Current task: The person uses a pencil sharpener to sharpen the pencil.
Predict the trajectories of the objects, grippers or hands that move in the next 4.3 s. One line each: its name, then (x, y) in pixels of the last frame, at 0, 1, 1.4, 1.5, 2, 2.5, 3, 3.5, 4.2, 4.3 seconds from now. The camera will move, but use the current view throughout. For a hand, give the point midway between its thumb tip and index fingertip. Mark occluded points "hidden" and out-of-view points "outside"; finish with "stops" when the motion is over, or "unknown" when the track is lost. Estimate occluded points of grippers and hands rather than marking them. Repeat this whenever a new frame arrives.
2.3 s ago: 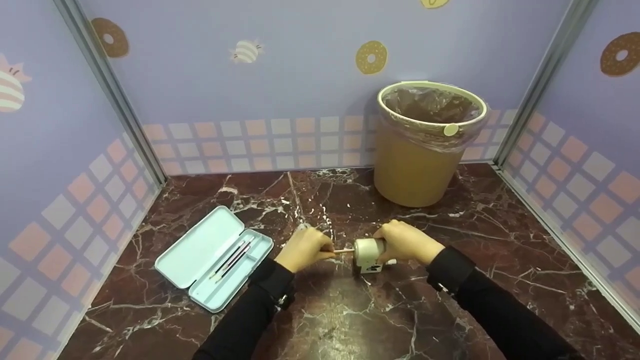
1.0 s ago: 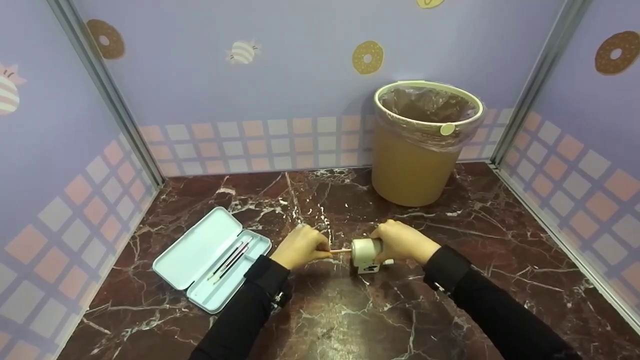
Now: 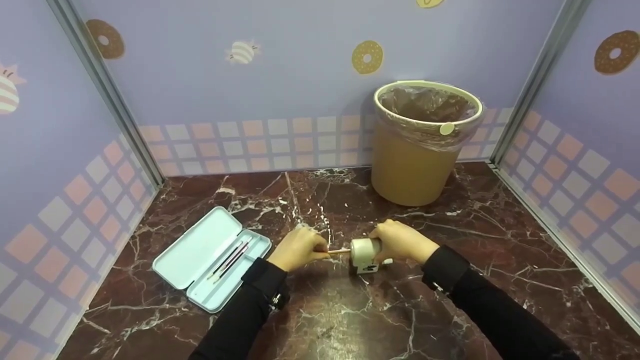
yellow wooden pencil: (331, 252) (330, 253) (329, 253) (329, 253) (320, 253) (310, 253) (325, 237) (343, 218) (351, 206) (351, 206)
left hand: (324, 252) (322, 253) (322, 253) (322, 254) (309, 253) (299, 254) (315, 240) (337, 226) (348, 215) (348, 215)
right hand: (371, 252) (371, 252) (371, 253) (370, 253) (371, 252) (371, 252) (368, 251) (367, 250) (364, 225) (363, 220)

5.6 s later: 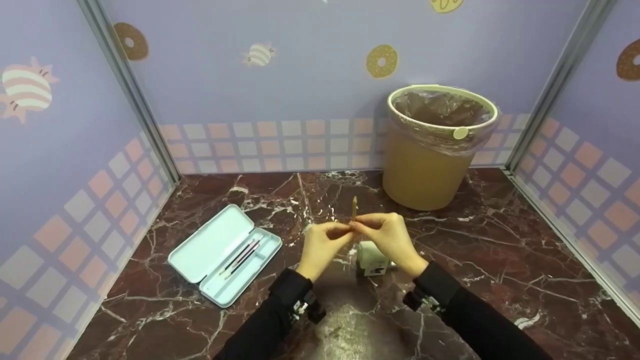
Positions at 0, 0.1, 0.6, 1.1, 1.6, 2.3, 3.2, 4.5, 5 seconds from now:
yellow wooden pencil: (354, 214) (348, 216) (326, 225) (294, 237) (265, 247) (239, 260) stops
left hand: (352, 226) (347, 230) (304, 246) (245, 268) (220, 279) stops
right hand: (349, 218) (345, 221) (323, 224) (291, 235) (274, 240) (248, 246) (244, 247) (247, 244) (261, 237)

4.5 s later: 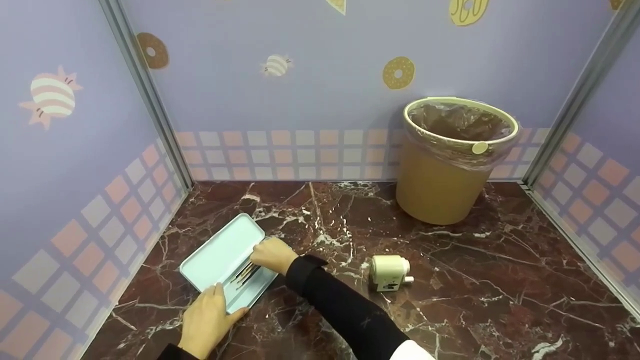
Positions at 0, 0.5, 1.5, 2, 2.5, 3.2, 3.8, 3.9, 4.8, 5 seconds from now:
cream hand-crank pencil sharpener: (388, 273) (388, 273) (388, 273) (391, 276) (389, 274) (389, 266) (383, 254) (383, 253) (374, 261) (376, 267)
left hand: (230, 297) (233, 293) (318, 264) (346, 265) (359, 269) (361, 263) (373, 252) (374, 252) (367, 263) (369, 271)
right hand: (258, 254) (272, 247) (344, 249) (376, 257) (384, 264) (384, 256) (379, 245) (377, 244) (379, 250) (377, 255)

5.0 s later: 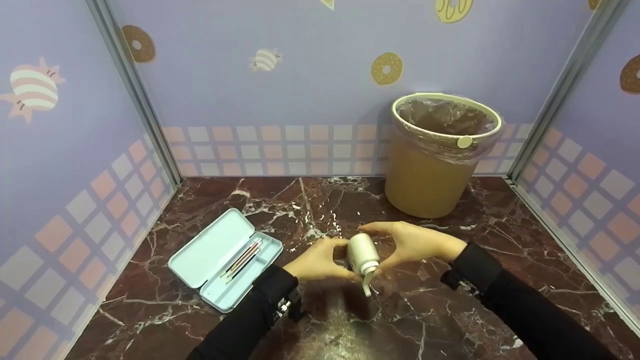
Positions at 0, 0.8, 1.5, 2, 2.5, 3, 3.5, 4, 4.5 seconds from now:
cream hand-crank pencil sharpener: (362, 257) (365, 249) (362, 241) (357, 246) (358, 265) (356, 273) stops
left hand: (357, 263) (355, 250) (358, 237) (357, 241) (359, 262) (356, 269) (350, 273) stops
right hand: (365, 247) (361, 243) (356, 235) (356, 241) (362, 269) (355, 274) stops

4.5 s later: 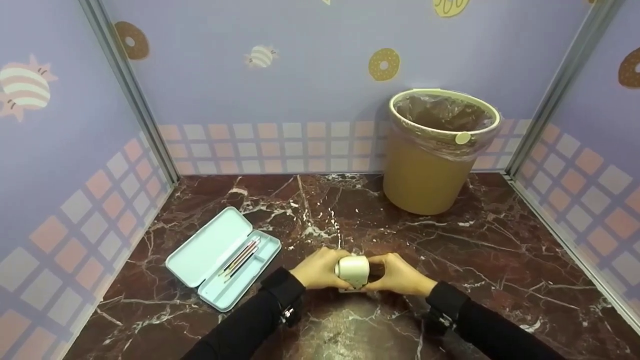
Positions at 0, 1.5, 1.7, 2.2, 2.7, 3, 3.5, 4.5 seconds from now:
clear plastic shavings drawer: (376, 273) (426, 225) (441, 191) (458, 122) (466, 111) (458, 113) (442, 114) (436, 112)
right hand: (356, 274) (425, 223) (440, 189) (461, 122) (464, 107) (463, 113) (451, 101) (440, 104)

